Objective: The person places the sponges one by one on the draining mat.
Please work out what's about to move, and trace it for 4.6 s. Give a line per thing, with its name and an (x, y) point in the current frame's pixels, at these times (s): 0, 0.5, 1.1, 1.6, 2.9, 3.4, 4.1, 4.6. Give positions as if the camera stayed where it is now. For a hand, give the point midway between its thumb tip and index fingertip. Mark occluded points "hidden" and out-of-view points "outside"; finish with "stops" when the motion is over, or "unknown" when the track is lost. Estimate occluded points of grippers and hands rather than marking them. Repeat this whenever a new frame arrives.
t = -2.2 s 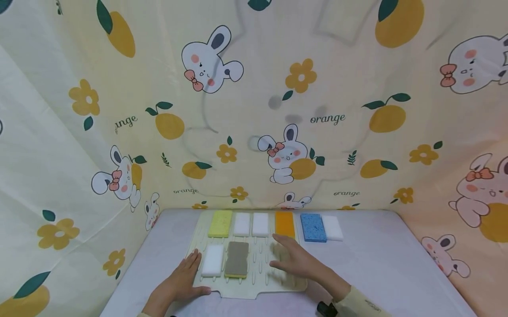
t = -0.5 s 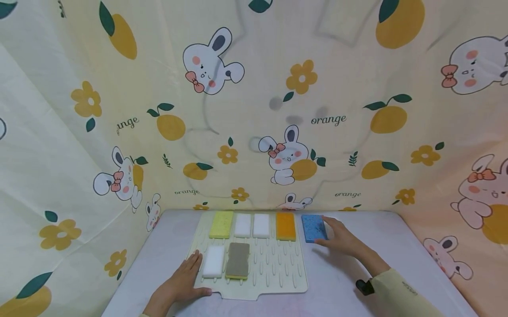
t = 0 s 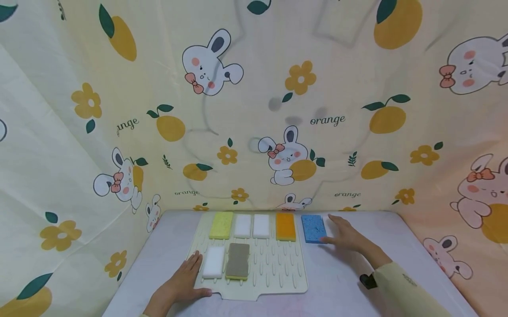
white sponge: (332, 228) (332, 228) (332, 228) (333, 227) (321, 233) (313, 238) (301, 245) (293, 250)
right hand: (329, 228) (335, 228) (337, 229) (337, 228) (326, 233) (317, 238) (305, 244) (297, 249)

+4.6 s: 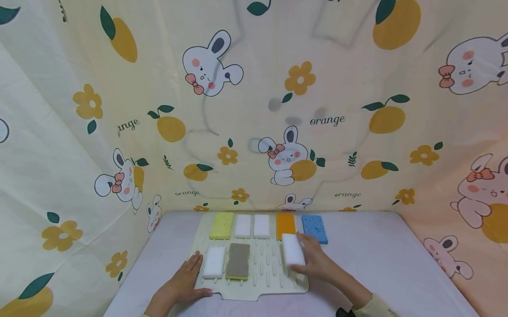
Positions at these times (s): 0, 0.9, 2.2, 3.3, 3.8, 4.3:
white sponge: (293, 250) (274, 257) (262, 261) stops
right hand: (297, 249) (279, 257) (266, 260) (266, 261) (275, 254) (288, 248)

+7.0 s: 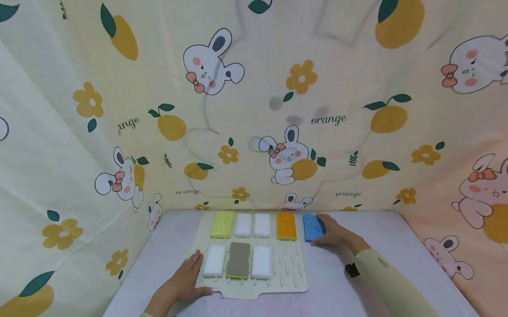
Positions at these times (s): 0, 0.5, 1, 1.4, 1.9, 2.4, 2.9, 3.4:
blue sponge: (314, 227) (314, 228) (313, 231) (313, 232) (310, 235) (305, 240) (299, 251) (291, 258)
right hand: (318, 228) (318, 230) (319, 232) (319, 233) (315, 237) (310, 242) (303, 252) (296, 259)

